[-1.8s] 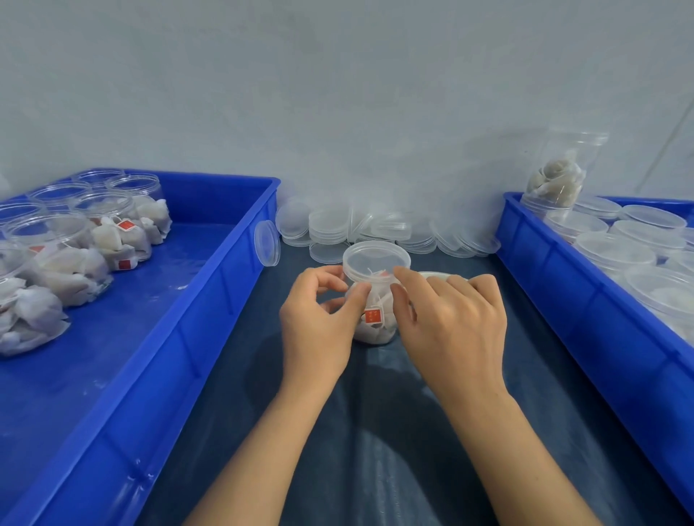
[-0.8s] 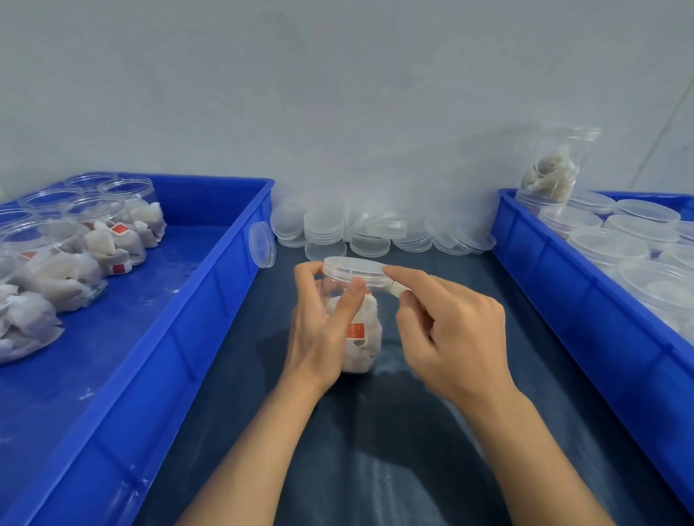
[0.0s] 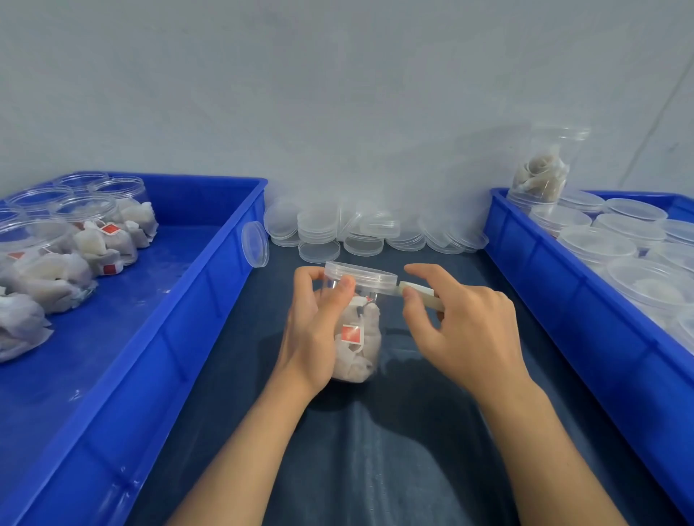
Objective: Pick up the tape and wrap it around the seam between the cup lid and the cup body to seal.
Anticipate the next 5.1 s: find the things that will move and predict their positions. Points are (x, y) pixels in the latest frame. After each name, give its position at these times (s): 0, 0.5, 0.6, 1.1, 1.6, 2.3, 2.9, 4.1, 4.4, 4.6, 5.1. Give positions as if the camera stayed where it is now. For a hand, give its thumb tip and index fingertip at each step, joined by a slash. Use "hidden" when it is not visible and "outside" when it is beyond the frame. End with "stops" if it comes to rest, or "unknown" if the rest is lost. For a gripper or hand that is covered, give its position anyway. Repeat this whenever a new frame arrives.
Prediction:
clear plastic cup of tea bags with lid and label: (356, 323) (361, 329) (362, 331) (356, 315) (340, 312) (348, 319) (363, 329) (350, 315) (353, 316) (354, 318) (362, 322)
thin roll of clear tape: (429, 297) (434, 304) (435, 305) (426, 310) (413, 309) (435, 306) (437, 308) (423, 309) (430, 310) (432, 309) (436, 306)
left hand: (351, 278)/(340, 281) (348, 279)/(350, 293) (346, 279)/(350, 293) (364, 286)/(342, 267) (358, 281)/(325, 263) (358, 284)/(337, 270) (353, 284)/(354, 284) (375, 287)/(339, 266) (377, 287)/(342, 268) (374, 288)/(344, 270) (358, 279)/(350, 281)
right hand: (412, 290)/(406, 270) (410, 292)/(396, 274) (410, 293)/(395, 276) (399, 296)/(392, 284) (413, 292)/(398, 272) (417, 297)/(412, 274) (419, 295)/(403, 275) (416, 292)/(395, 275) (413, 296)/(398, 278) (413, 295)/(403, 276) (423, 285)/(408, 275)

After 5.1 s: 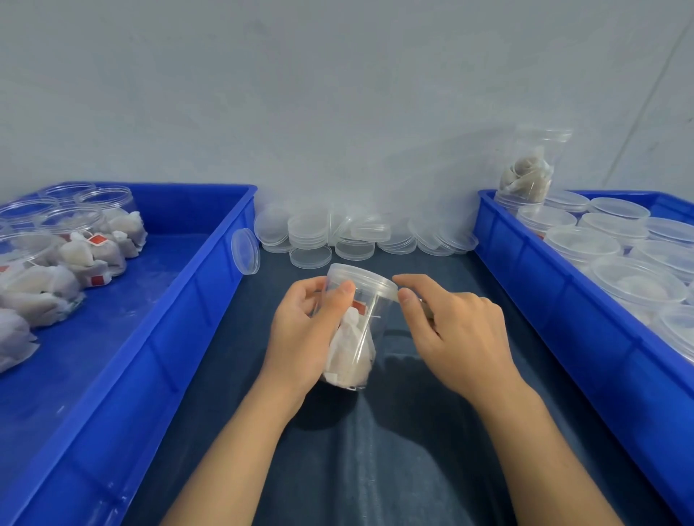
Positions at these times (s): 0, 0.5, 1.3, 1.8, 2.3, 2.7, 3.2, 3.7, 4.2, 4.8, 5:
clear plastic cup of tea bags with lid and label: (352, 328) (357, 335) (339, 332) (343, 337) (347, 343) (354, 343) (341, 334) (342, 339) (345, 345) (346, 341) (340, 336)
thin roll of clear tape: (425, 309) (423, 314) (418, 313) (429, 314) (428, 315) (424, 317) (412, 318) (419, 310) (417, 311) (414, 320) (406, 319)
left hand: (347, 284)/(340, 286) (361, 287)/(356, 296) (339, 276)/(336, 308) (333, 273)/(345, 307) (332, 277)/(366, 305) (334, 280)/(335, 288) (360, 288)/(335, 271) (347, 283)/(340, 283) (347, 287)/(347, 280) (339, 282)/(346, 290) (358, 290)/(340, 279)
right hand: (411, 288)/(397, 279) (404, 294)/(395, 292) (401, 298)/(392, 292) (407, 296)/(400, 285) (399, 294)/(388, 289) (399, 300)/(394, 295) (401, 309)/(381, 279) (410, 302)/(396, 291) (407, 302)/(388, 291) (396, 305)/(382, 295) (384, 305)/(375, 291)

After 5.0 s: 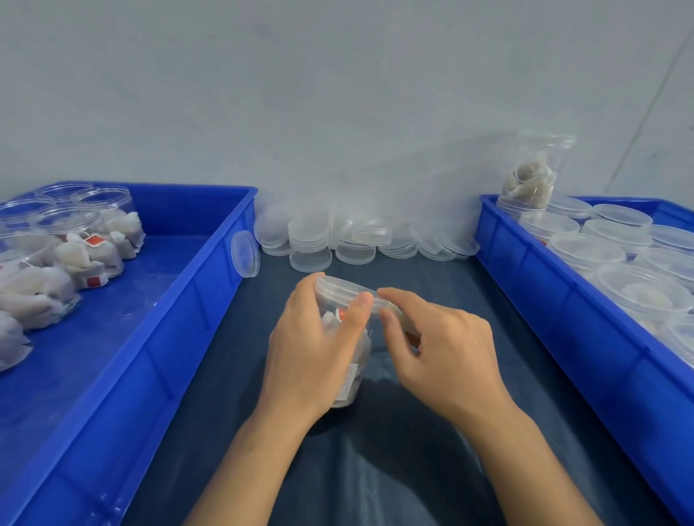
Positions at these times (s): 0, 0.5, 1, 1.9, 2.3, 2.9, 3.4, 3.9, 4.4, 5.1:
clear plastic cup of tea bags with lid and label: (342, 343) (340, 347) (346, 353) (348, 350) (336, 349) (341, 354) (349, 360) (361, 357) (354, 353) (349, 361)
thin roll of clear tape: (410, 326) (416, 314) (424, 322) (412, 328) (420, 322) (424, 322) (432, 325) (424, 317) (412, 318) (427, 328)
left hand: (361, 296)/(343, 284) (331, 279)/(341, 301) (330, 277)/(357, 304) (370, 307)/(355, 299) (333, 289)/(346, 309) (329, 288)/(357, 310) (332, 294)/(367, 301) (334, 290)/(352, 267) (377, 311)/(343, 263) (342, 305)/(350, 285)
right hand: (387, 311)/(378, 297) (413, 306)/(404, 305) (405, 309)/(393, 299) (395, 315)/(387, 308) (402, 307)/(401, 308) (396, 304)/(398, 304) (404, 306)/(395, 295) (431, 303)/(405, 295) (420, 320)/(390, 300) (406, 317)/(395, 306)

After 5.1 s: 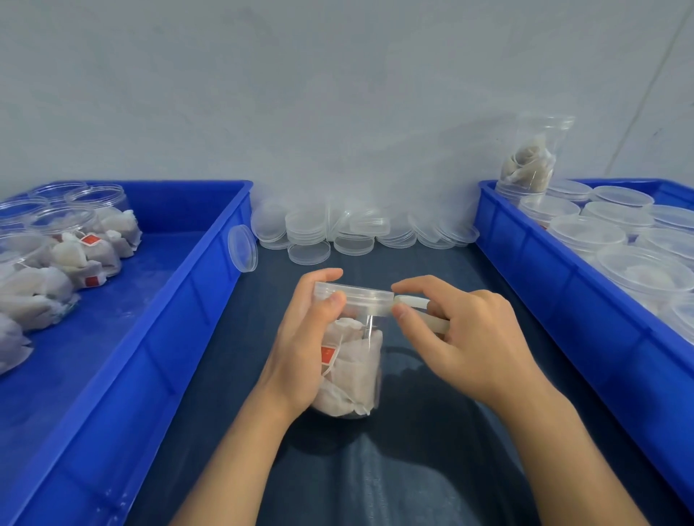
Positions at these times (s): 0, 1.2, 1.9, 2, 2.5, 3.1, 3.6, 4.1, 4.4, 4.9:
clear plastic cup of tea bags with lid and label: (349, 351) (352, 334) (350, 344) (351, 345) (347, 338) (344, 343) (317, 343) (361, 363) (367, 353) (375, 349)
thin roll of clear tape: (426, 316) (416, 319) (420, 315) (420, 316) (422, 324) (442, 311) (463, 298) (439, 345) (427, 368) hidden
left hand: (340, 295)/(348, 275) (380, 304)/(329, 251) (367, 299)/(335, 256) (380, 309)/(335, 255) (388, 316)/(333, 258) (383, 319)/(337, 271) (312, 285)/(378, 303) (347, 299)/(405, 302) (357, 294)/(375, 282) (364, 287)/(374, 284)
right hand: (405, 305)/(394, 294) (400, 310)/(390, 280) (397, 309)/(434, 334) (397, 305)/(435, 337) (395, 307)/(418, 342) (396, 314)/(419, 349) (487, 289)/(534, 309) (389, 359)/(413, 366) (402, 316)/(404, 333) (375, 304)/(381, 255)

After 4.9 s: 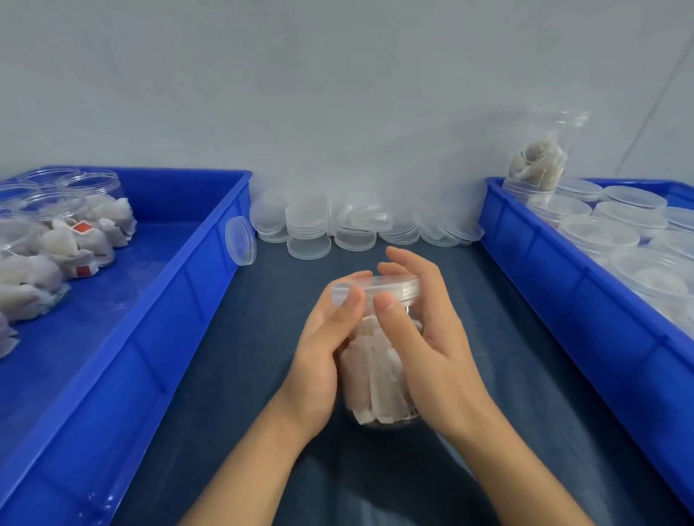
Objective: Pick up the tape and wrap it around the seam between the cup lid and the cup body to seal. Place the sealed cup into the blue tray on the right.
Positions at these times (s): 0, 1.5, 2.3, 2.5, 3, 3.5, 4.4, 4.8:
clear plastic cup of tea bags with lid and label: (377, 351) (371, 359) (412, 320) (440, 307) (688, 181) (570, 173) (577, 173) (577, 173)
left hand: (368, 285)/(377, 282) (322, 283)/(370, 288) (378, 230)/(420, 240) (414, 219)/(452, 221) (633, 217)/(638, 178) (528, 198)/(553, 176) (284, 290)/(293, 274) (275, 313)/(280, 300)
right hand: (379, 304)/(387, 252) (407, 314)/(378, 265) (461, 257)/(436, 220) (473, 236)/(457, 209) outside (596, 119)/(623, 106) (458, 196)/(473, 160) (326, 329)/(350, 340)

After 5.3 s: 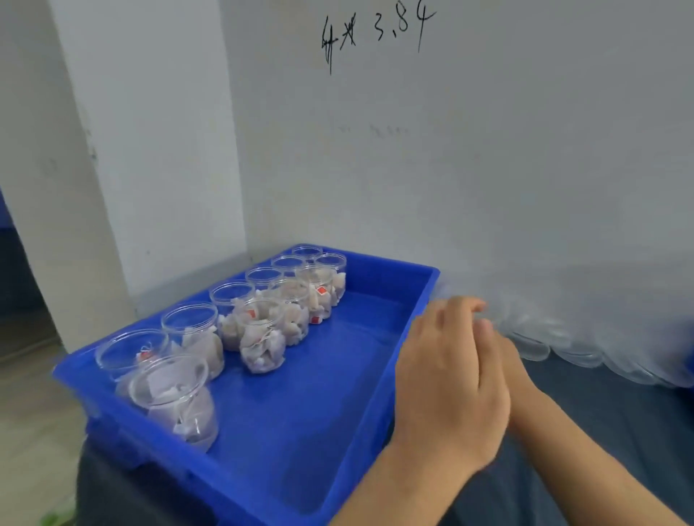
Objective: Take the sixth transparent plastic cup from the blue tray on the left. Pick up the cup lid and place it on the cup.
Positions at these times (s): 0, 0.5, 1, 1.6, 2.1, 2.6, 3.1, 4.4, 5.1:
clear plastic cup of tea bags: (261, 337) (273, 329) (325, 297) (498, 339) (488, 379) (506, 391) (514, 396) (528, 395) (550, 436)
round translucent plastic lid: hidden hidden hidden hidden hidden hidden (481, 310) (598, 339) (604, 394)
left hand: (482, 321)/(489, 304) (276, 330)/(276, 313) (334, 283)/(340, 282) (551, 356)/(559, 327) (518, 387)/(495, 343) (542, 392)/(510, 351) (540, 392)/(511, 351) (577, 419)/(524, 355) (603, 431)/(596, 411)
right hand: (447, 346)/(440, 359) (290, 351)/(293, 322) (307, 312)/(334, 259) (521, 339)/(540, 312) (498, 393)/(526, 369) (578, 345)/(567, 329) (507, 332)/(496, 293) (601, 343)/(605, 336) (640, 412)/(617, 399)

